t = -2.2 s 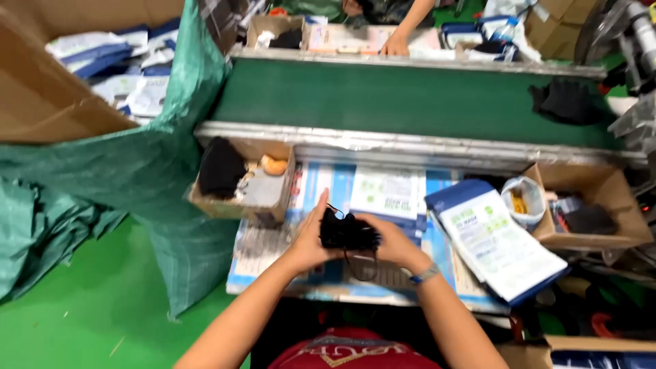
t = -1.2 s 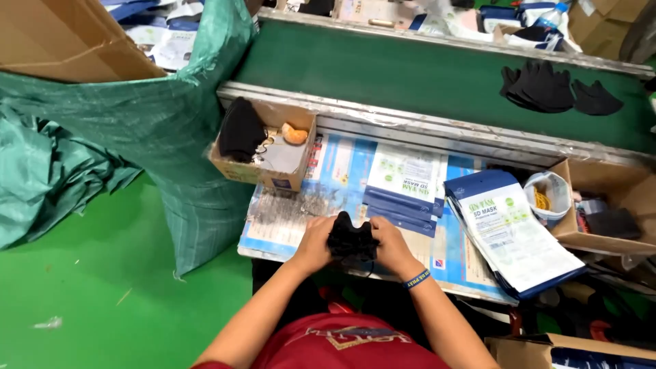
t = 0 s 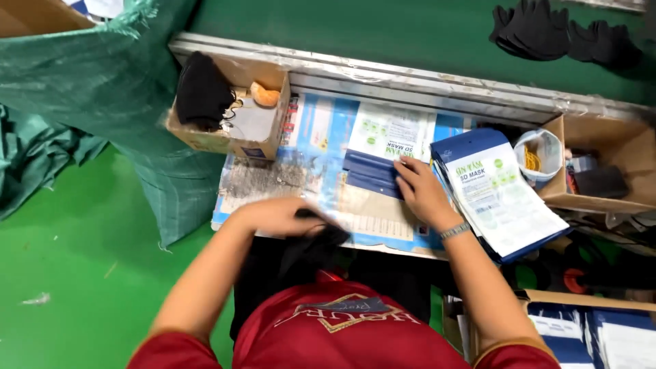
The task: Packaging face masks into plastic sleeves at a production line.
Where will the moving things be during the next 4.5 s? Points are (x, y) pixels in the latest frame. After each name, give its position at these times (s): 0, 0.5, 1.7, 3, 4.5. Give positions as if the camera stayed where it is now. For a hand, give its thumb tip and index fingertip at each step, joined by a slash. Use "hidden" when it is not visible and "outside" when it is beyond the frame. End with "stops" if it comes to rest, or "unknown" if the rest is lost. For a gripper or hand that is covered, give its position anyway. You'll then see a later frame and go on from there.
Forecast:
stack of black face masks: (313, 244) (355, 242) (308, 178) hidden hidden
white and blue plastic sleeve: (384, 141) (380, 148) (373, 172) (378, 264) (386, 183)
left hand: (318, 234)/(326, 228) (368, 231)/(365, 214) (305, 169)/(320, 151) (373, 282)/(373, 278) (341, 152)/(347, 154)
right hand: (396, 186)/(392, 170) (382, 188)/(388, 187) (388, 169)/(381, 153) (372, 285)/(358, 252) (501, 210)/(494, 201)

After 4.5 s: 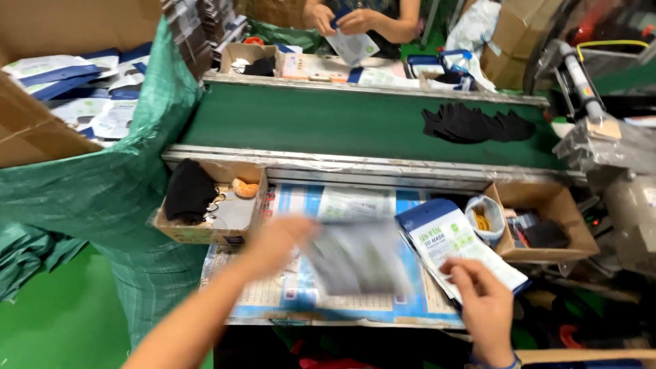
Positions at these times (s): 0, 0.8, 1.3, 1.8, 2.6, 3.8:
white and blue plastic sleeve: (359, 256) (12, 28) stops
stack of black face masks: (456, 123) (419, 105) (342, 114) (344, 144) (308, 292) (319, 290)
left hand: (311, 233)/(317, 234) (280, 275)/(274, 262) (325, 130)/(306, 133) (343, 167)/(334, 137) (302, 290)/(306, 264) (312, 288)/(315, 258)
right hand: (455, 270)/(449, 264) (416, 125)/(429, 124) (353, 129)/(370, 118) (373, 160)/(365, 146) (330, 296)/(321, 253) (331, 292)/(343, 278)

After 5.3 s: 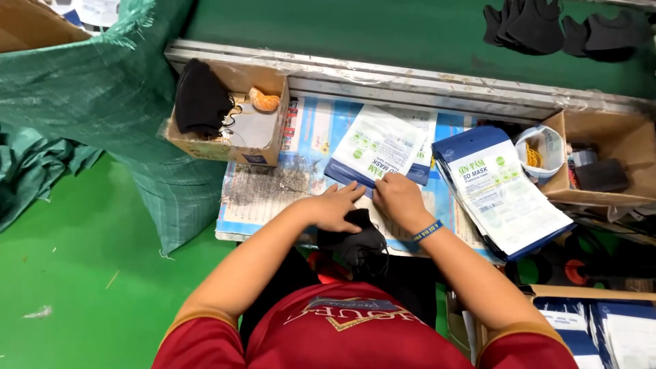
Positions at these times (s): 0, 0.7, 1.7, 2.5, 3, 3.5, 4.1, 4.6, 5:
stack of black face masks: (354, 241) (354, 245) (324, 195) hidden hidden hidden hidden hidden hidden
white and blue plastic sleeve: (374, 149) (361, 143) (376, 197) (368, 249) (376, 251) (383, 257) (385, 256) outside outside
left hand: (356, 234)/(355, 210) (358, 236)/(360, 223) (340, 208)/(360, 205) (360, 257)/(365, 246) (363, 249)/(357, 241) (369, 251)/(361, 245) (372, 251)/(355, 246) (234, 128)/(239, 115) (279, 198)/(268, 174)
right hand: (375, 192)/(378, 188) (350, 170)/(340, 161) (336, 226)/(327, 197) (370, 244)/(370, 230) (390, 229)/(387, 226) (402, 238)/(400, 236) (414, 231)/(411, 223) (447, 196)/(439, 200) (404, 216)/(400, 203)

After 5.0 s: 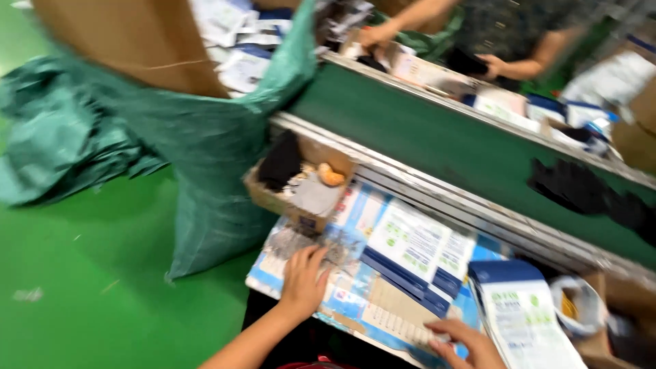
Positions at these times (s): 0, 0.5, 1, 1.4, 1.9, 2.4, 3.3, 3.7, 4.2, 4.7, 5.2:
stack of black face masks: (569, 186) (578, 184) (451, 145) (460, 141) (417, 247) (368, 313) (380, 328) (376, 345) (375, 340) (364, 306) (343, 295)
white and blue plastic sleeve: (404, 244) (404, 244) (404, 244) (404, 244) (404, 244) (404, 244) (407, 251) (409, 250) (416, 252) (432, 284) (398, 293)
left hand: (327, 275)/(326, 251) (326, 286)/(325, 272) (402, 226)/(402, 208) (458, 148)/(433, 130) (399, 265)/(401, 200) (354, 324)/(356, 293) (375, 319)/(383, 288) (381, 336)/(380, 319) (380, 327)/(383, 309) (370, 282)/(375, 269) (351, 283)/(354, 280)
right hand: (438, 336)/(436, 321) (573, 201)/(605, 201) (460, 160)/(469, 157) (456, 161)/(470, 156) (413, 267)/(415, 235) (363, 334)/(373, 304) (400, 285)/(402, 286) (401, 287)/(406, 287) (397, 266)/(391, 259) (389, 285)/(392, 268) (354, 313)/(361, 280)

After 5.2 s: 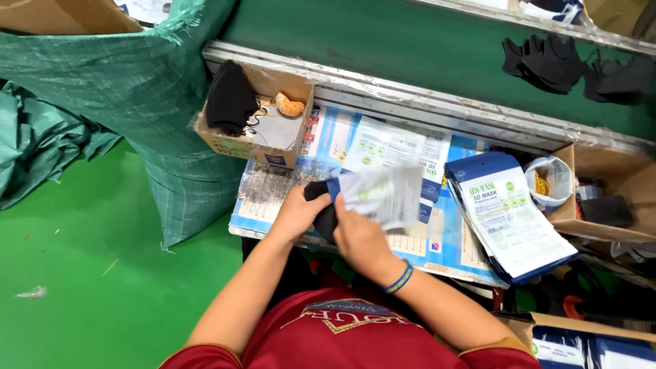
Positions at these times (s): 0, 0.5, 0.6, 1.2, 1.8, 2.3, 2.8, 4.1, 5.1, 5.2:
white and blue plastic sleeve: (379, 197) (360, 232) (348, 267) (372, 267) (402, 273) (345, 70) outside stops
stack of black face masks: hidden hidden hidden hidden (643, 63) (643, 63) (643, 63) (643, 63) (431, 29) (441, 23)
left hand: (333, 199)/(336, 196) (356, 223)/(374, 221) (374, 261)/(386, 251) (371, 251)/(367, 219) (390, 253)/(375, 251) (277, 80)/(282, 94) (352, 189)/(339, 159) (342, 183)/(337, 160) (432, 37)/(404, 38) (439, 42)/(417, 27)
right hand: (340, 225)/(340, 192) (345, 267)/(328, 244) (355, 280)/(343, 238) (386, 242)/(381, 239) (433, 248)/(429, 245) (498, 204)/(485, 202) (410, 215)/(444, 193) (460, 143)/(495, 111) (434, 58)/(450, 46) (434, 57)/(449, 46)

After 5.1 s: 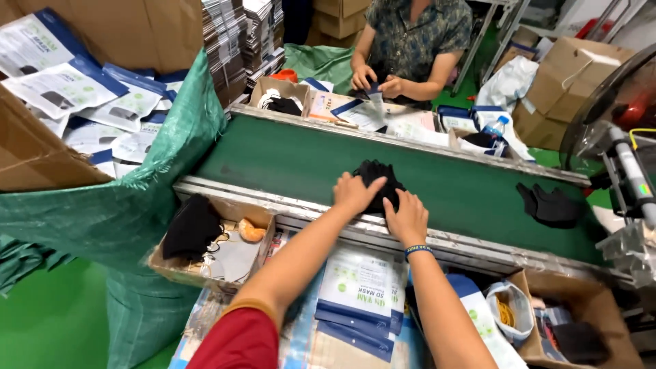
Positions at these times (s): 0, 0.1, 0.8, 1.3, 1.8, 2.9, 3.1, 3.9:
stack of black face masks: (377, 184) (386, 178) (316, 339) (300, 368) outside outside (300, 365) outside
white and blue plastic sleeve: (357, 287) (357, 287) (357, 287) (357, 287) (357, 287) (357, 287) (357, 287) (345, 325)
left hand: (381, 185)/(359, 182) (390, 187)/(370, 173) (311, 353)/(301, 278) outside/(303, 320) outside (314, 354)/(325, 336) (307, 343)/(316, 321) (298, 362)/(310, 341)
right hand: (386, 200)/(399, 189) (386, 199)/(399, 188) (337, 344)/(338, 317) outside/(319, 342) outside (355, 316)/(346, 309) (349, 323)/(341, 313) (319, 357)/(319, 325)

